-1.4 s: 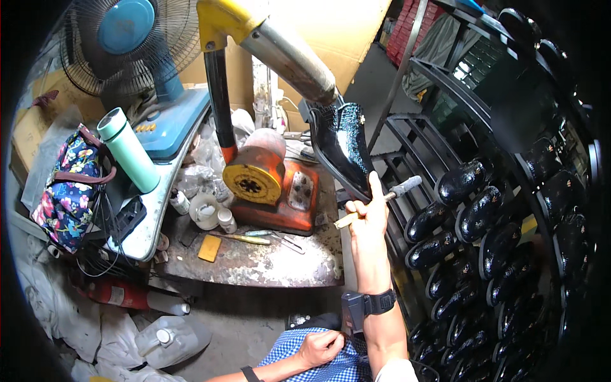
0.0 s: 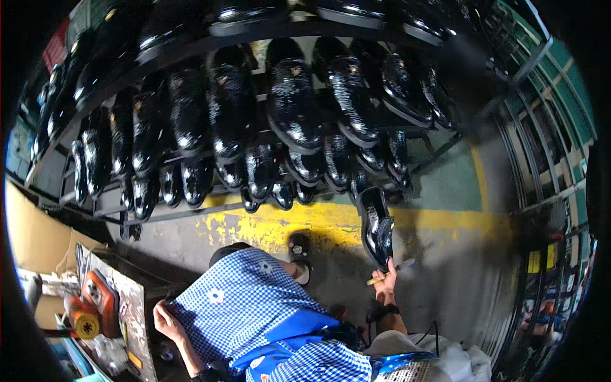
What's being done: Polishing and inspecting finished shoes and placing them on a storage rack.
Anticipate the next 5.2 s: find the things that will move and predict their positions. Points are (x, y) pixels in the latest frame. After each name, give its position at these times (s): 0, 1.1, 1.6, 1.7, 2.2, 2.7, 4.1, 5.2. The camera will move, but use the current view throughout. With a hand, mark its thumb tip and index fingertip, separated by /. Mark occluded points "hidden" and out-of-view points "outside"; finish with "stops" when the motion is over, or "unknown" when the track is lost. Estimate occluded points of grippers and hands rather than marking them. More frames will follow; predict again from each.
glossy black loafer: (376, 227) (397, 184) hidden hidden hidden hidden hidden hidden
glossy black loafer: hidden hidden (402, 174) (402, 172) (401, 209) (272, 240) (252, 285) (407, 177)
small wooden-handled brush: (390, 272) hidden hidden hidden hidden (339, 261) (327, 260) (410, 213)
left hand: (158, 305)/(165, 302) (172, 286)/(179, 292) (175, 285)/(181, 287) (176, 286)/(182, 288) (166, 300)/(172, 299) (164, 307)/(171, 302) (187, 317)/(184, 293) (261, 286)/(264, 281)
right hand: (392, 257)/(385, 263) (393, 186)/(397, 184) (399, 175)/(401, 175) (403, 177)/(405, 176) (403, 243)/(396, 240) (329, 251)/(325, 264) (322, 265)/(317, 263) (413, 197)/(407, 202)

